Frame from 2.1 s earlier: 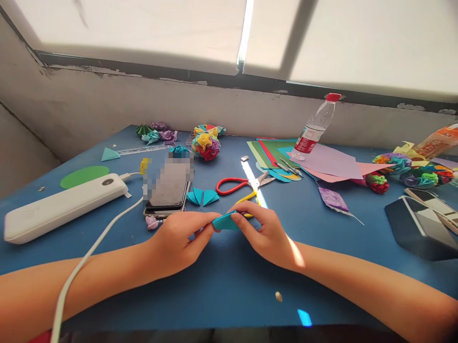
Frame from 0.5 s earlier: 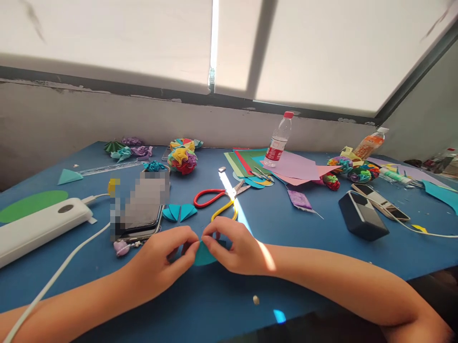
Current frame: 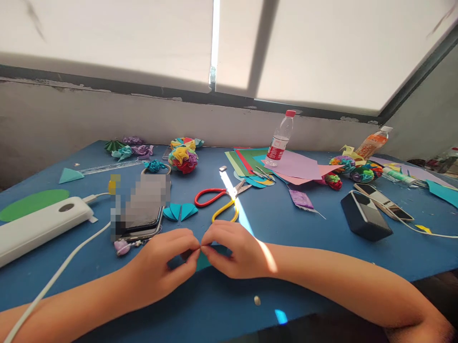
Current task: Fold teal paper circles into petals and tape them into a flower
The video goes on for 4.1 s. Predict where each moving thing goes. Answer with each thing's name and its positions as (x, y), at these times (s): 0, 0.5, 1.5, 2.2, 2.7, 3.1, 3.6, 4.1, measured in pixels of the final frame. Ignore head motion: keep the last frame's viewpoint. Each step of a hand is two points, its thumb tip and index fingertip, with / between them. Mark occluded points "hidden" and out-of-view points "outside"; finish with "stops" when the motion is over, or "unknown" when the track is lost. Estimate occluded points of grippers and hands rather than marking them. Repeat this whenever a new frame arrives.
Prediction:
teal paper circle: (203, 260) (204, 265) (204, 259) (202, 265) (205, 260) (203, 246) (209, 226) (203, 241)
left hand: (193, 250)/(194, 263) (193, 253)/(190, 268) (192, 252)/(190, 265) (191, 257)/(184, 270) (198, 258)/(188, 270) (198, 243)/(192, 256) (195, 232)/(197, 226) (203, 240)/(194, 260)
right hand: (206, 251)/(204, 253) (207, 254)/(205, 257) (205, 246)/(202, 247) (202, 249)/(202, 253) (202, 246)/(205, 249) (206, 233)/(210, 246) (206, 233)/(211, 229) (211, 239)/(207, 233)

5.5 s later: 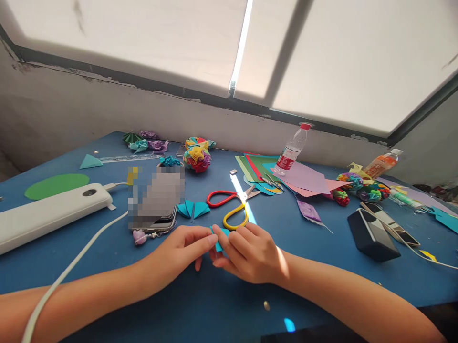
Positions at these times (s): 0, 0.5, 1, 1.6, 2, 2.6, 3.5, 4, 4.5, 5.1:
teal paper circle: (221, 238) (218, 232) (221, 241) (220, 241) (220, 253) (220, 241) (219, 274) (221, 276) (221, 276) (222, 251)
left hand: (220, 238)/(219, 258) (216, 235)/(213, 249) (216, 237)/(212, 243) (214, 237)/(208, 247) (214, 244)/(209, 257) (217, 236)/(209, 245) (224, 256)/(202, 266) (224, 257)/(202, 267) (225, 258)/(203, 268) (224, 239)/(207, 251)
right hand: (214, 264)/(214, 230) (225, 242)/(217, 222) (225, 231)/(224, 233) (224, 233)/(222, 234) (222, 241)/(221, 242) (225, 232)/(221, 234) (214, 259)/(218, 263) (218, 260)/(216, 263) (215, 261)/(219, 264) (221, 234)/(221, 251)

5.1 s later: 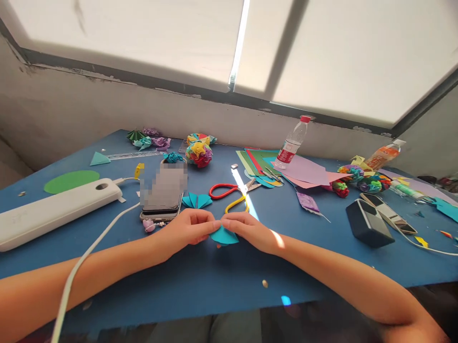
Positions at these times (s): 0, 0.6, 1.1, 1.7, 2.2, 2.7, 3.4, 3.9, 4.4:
teal paper circle: (225, 235) (222, 235) (223, 236) (222, 235) (222, 218) (217, 226) (229, 218) (228, 221) (228, 223)
left hand: (226, 224)/(211, 236) (220, 227)/(205, 239) (220, 231)/(202, 240) (220, 227)/(202, 239) (215, 210)/(211, 213) (219, 216)/(213, 232) (231, 230)/(224, 240) (225, 231)/(222, 240) (224, 228)/(220, 234)
right hand: (223, 220)/(224, 236) (220, 224)/(220, 228) (222, 222)/(221, 228) (221, 220)/(237, 228) (230, 211)/(233, 219) (231, 226)/(223, 221) (222, 239)/(228, 237) (228, 221)/(223, 202) (223, 218)/(224, 220)

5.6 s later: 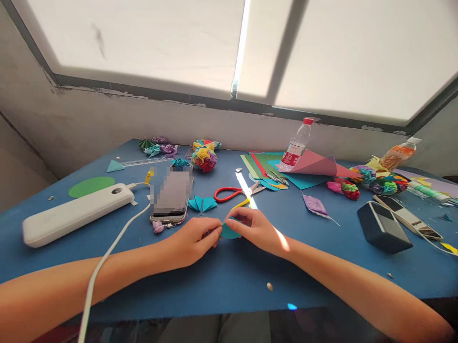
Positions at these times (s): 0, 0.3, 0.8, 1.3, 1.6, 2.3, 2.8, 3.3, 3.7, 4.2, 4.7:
teal paper circle: (229, 232) (230, 235) (231, 225) (227, 235) (227, 237) (226, 252) (223, 258) (221, 249) (219, 240) (228, 218) (227, 218)
left hand: (221, 231)/(214, 246) (226, 236)/(213, 247) (228, 228)/(218, 243) (223, 233)/(216, 245) (225, 236)/(221, 249) (225, 249)/(213, 264) (226, 243)/(215, 259) (226, 232)/(213, 249) (221, 226)/(212, 242) (218, 224)/(219, 227) (219, 226)/(220, 227)
right hand: (225, 222)/(225, 226) (224, 226)/(228, 231) (222, 229)/(230, 237) (222, 244)/(230, 245) (225, 236)/(234, 245) (224, 241)/(237, 250) (222, 240)/(238, 253) (226, 231)/(239, 249) (228, 228)/(241, 246) (235, 216)/(232, 218) (237, 218)/(232, 215)

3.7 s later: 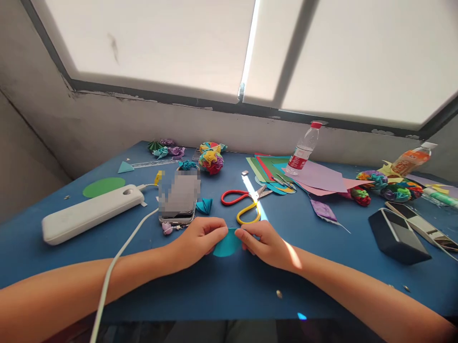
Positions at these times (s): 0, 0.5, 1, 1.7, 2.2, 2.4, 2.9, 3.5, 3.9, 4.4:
teal paper circle: (228, 244) (236, 221) (236, 221) (233, 228) (235, 236) (234, 239) (239, 243) (229, 228) (231, 228) (233, 232)
left hand: (230, 229)/(221, 245) (227, 227)/(227, 230) (228, 230)/(228, 231) (235, 227)/(235, 238) (232, 239)/(234, 243) (234, 239)/(231, 246) (235, 244)/(229, 251) (225, 224)/(222, 233) (228, 226)/(228, 234) (228, 231)/(226, 240)
right hand: (237, 231)/(250, 250) (244, 220)/(240, 222) (246, 221)/(241, 219) (236, 245)/(234, 234) (236, 228)/(234, 229) (235, 229)/(238, 231) (214, 197)/(204, 198) (216, 205)/(213, 213) (230, 227)/(234, 228) (232, 229)/(236, 232)

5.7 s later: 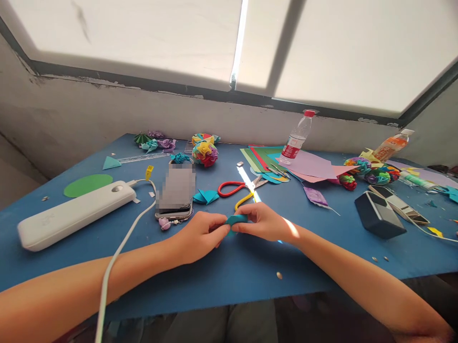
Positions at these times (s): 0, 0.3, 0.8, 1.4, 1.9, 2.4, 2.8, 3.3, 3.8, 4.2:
teal paper circle: (235, 223) (233, 224) (232, 234) (236, 229) (232, 214) (230, 208) (227, 205) (231, 208) stops
left hand: (231, 227)/(222, 243) (232, 224)/(231, 240) (232, 224)/(223, 237) (227, 227)/(214, 240) (228, 217)/(224, 226) (229, 209)/(232, 218) (231, 209)/(228, 216) (231, 214)/(227, 223) (232, 222)/(229, 233) (232, 221)/(229, 234)
right hand: (232, 229)/(235, 228) (233, 225)/(232, 227) (231, 222)/(233, 230) (238, 217)/(249, 229) (236, 211)/(236, 211) (238, 220)/(226, 210) (237, 212)/(240, 208) (229, 219)/(231, 223) (229, 217)/(234, 221) (230, 217)/(234, 221)

